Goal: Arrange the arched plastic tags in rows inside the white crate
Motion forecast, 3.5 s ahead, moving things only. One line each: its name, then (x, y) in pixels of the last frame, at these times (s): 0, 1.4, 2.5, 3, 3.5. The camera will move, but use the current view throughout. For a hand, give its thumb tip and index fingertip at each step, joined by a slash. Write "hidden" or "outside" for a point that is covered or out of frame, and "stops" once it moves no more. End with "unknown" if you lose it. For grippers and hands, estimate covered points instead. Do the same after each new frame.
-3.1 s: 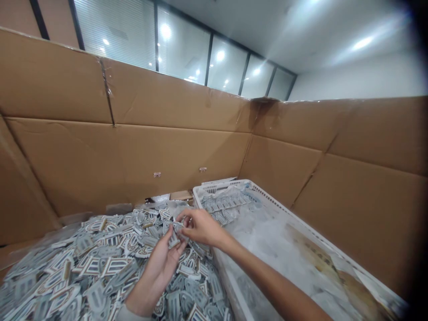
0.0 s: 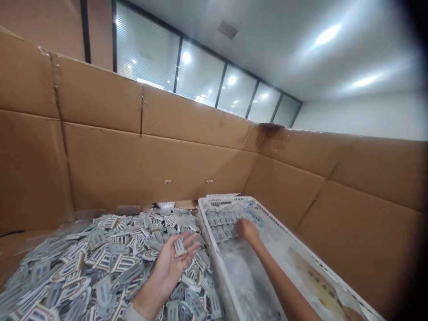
gray arched plastic tag: (179, 246) (243, 227) stops
left hand: (183, 236)/(188, 232) (176, 228)/(188, 225) (185, 232)/(201, 230) (217, 255)/(238, 257) (158, 233)/(159, 225)
right hand: (232, 223)/(235, 223) (238, 222)/(241, 225) (242, 224)/(240, 226) (224, 287)/(218, 272) (224, 296)/(223, 301)

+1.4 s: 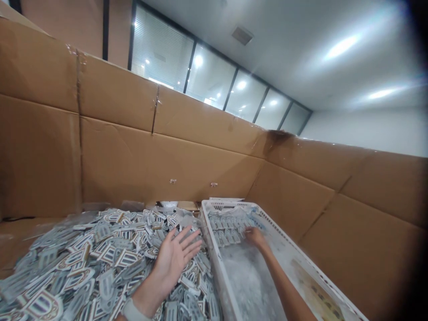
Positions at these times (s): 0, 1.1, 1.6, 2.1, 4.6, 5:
left hand: (179, 228)/(191, 226) (189, 232)/(204, 233) (223, 259)/(244, 264) (163, 231)/(164, 224) (171, 267)/(176, 249) (172, 265)/(176, 252)
right hand: (240, 228)/(244, 232) (246, 230)/(243, 232) (225, 293)/(219, 276) (224, 302)/(223, 307) outside unknown

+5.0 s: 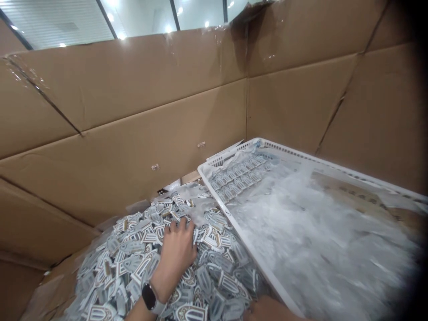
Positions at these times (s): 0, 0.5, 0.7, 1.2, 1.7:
left hand: (190, 239)/(191, 226) (193, 244)/(193, 224) (191, 239)/(194, 223) (199, 242)/(194, 225) (205, 240)/(195, 224)

